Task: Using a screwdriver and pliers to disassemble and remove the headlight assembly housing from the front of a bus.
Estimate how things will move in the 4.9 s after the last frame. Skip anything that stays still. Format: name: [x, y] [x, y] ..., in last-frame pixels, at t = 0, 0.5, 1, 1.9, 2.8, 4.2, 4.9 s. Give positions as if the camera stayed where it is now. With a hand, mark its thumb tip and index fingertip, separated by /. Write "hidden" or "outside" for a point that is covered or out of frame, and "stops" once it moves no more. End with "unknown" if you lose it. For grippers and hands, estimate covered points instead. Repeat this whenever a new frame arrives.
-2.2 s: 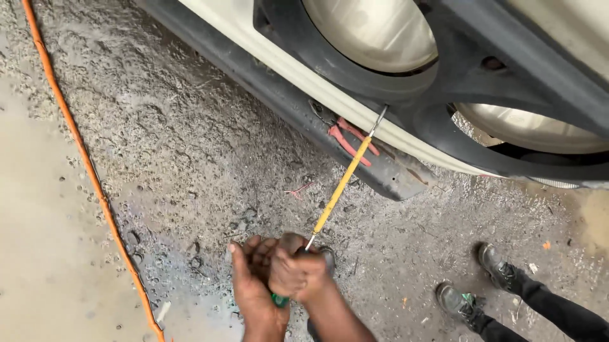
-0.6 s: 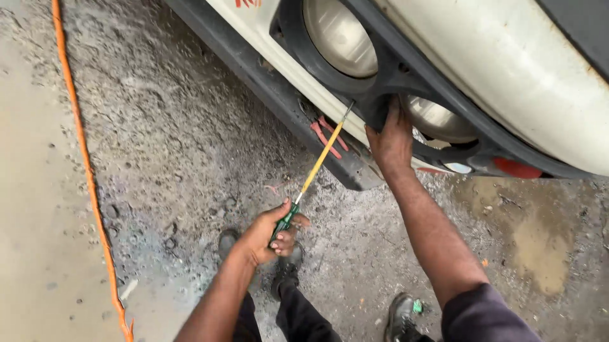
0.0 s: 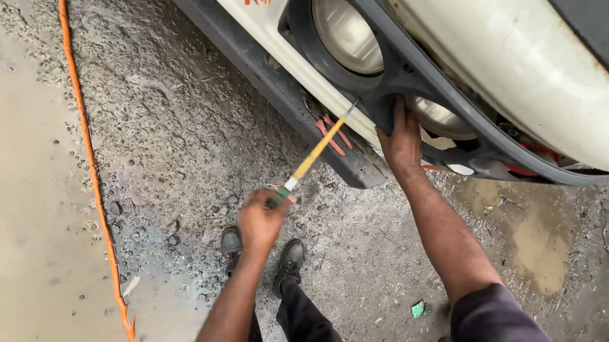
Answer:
long screwdriver with green handle and yellow shaft: [309, 161] [308, 157] [310, 164] [314, 172] [313, 172] [310, 172] [306, 159]
dark gray plastic headlight housing with round openings: [404, 84] [410, 87] [408, 82] [410, 83] [401, 89] [400, 77] [402, 71]
left hand: [294, 200]/[289, 206] [286, 196]/[271, 195] [284, 193]/[280, 199] [291, 199]/[280, 202] [291, 199]/[291, 211] [294, 198]/[296, 213] [286, 191]/[278, 200]
right hand: [378, 129]/[401, 94] [375, 133]/[403, 96] [369, 134]/[403, 103] [370, 134]/[403, 106] [369, 133]/[399, 107] [371, 129]/[396, 101] [372, 127]/[398, 100]

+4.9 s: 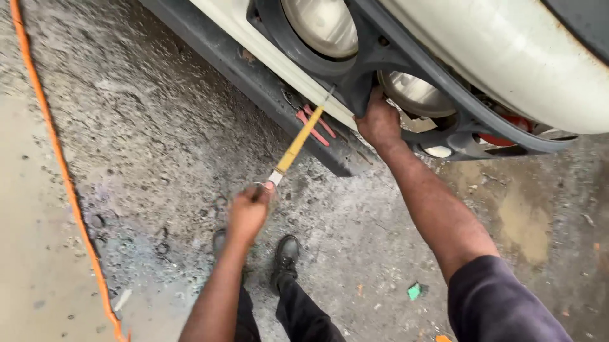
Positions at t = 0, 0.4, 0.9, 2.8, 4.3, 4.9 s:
long screwdriver with green handle and yellow shaft: [292, 152] [288, 146] [293, 149] [316, 141] [290, 140] [266, 191]
dark gray plastic headlight housing with round openings: [383, 57] [382, 57] [387, 59] hidden [382, 84] [337, 122]
left hand: [273, 186]/[266, 196] [265, 184]/[252, 185] [270, 186]/[260, 188] [289, 181]/[295, 198] [268, 184]/[253, 186] [238, 238]/[229, 240]
right hand: [356, 116]/[380, 88] [356, 117]/[381, 87] [350, 118]/[375, 84] [351, 89]/[365, 77] [345, 78]/[363, 73] [314, 129]/[326, 128]

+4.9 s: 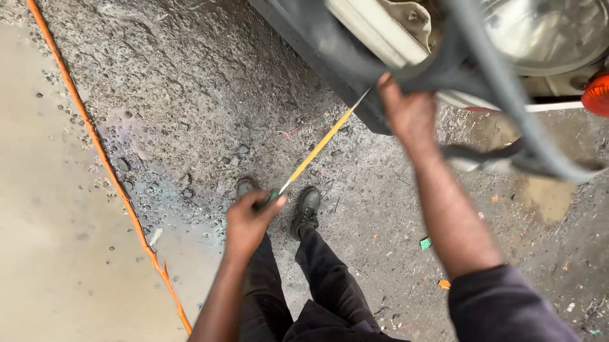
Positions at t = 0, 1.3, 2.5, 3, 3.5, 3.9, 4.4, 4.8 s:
long screwdriver with green handle and yellow shaft: [314, 152] [275, 131] [253, 122] [257, 137] [254, 135] [268, 127] [299, 175] [338, 199]
dark gray plastic headlight housing with round openings: [457, 62] [301, 97] [319, 126] stops
left hand: [282, 202]/[270, 203] [269, 141]/[265, 138] [263, 123]/[255, 119] [252, 136]/[247, 133] [248, 130]/[244, 128] [265, 122]/[259, 120] [301, 180]/[300, 172] [338, 254]/[337, 247]
right hand: [383, 79]/[394, 80] [306, 91]/[321, 88] [279, 138]/[276, 134] [257, 153]/[251, 146] [269, 151]/[264, 144] [366, 132]/[367, 130] [333, 182]/[329, 186] [341, 236]/[338, 216]

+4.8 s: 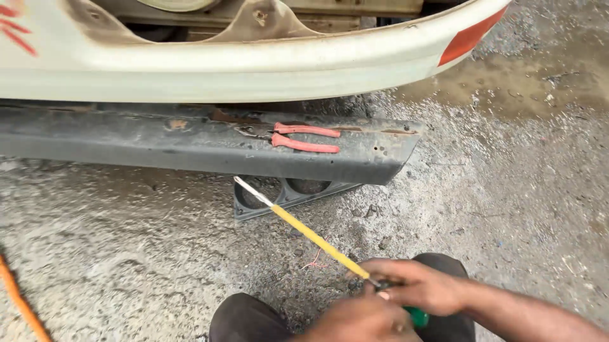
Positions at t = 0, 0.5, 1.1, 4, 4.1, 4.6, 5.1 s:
long screwdriver with green handle and yellow shaft: [328, 249] [300, 79] [292, 63] outside [324, 51] [297, 54] [298, 45]
left hand: [404, 333]/[394, 320] [307, 44]/[314, 51] [291, 41]/[307, 36] outside [281, 5]/outside outside outside
right hand: [382, 295]/[357, 272] [329, 155]/[325, 123] [335, 152]/[321, 131] [443, 35]/[462, 15] [384, 136]/[389, 114] [348, 139]/[333, 128] [351, 120]/[340, 115]

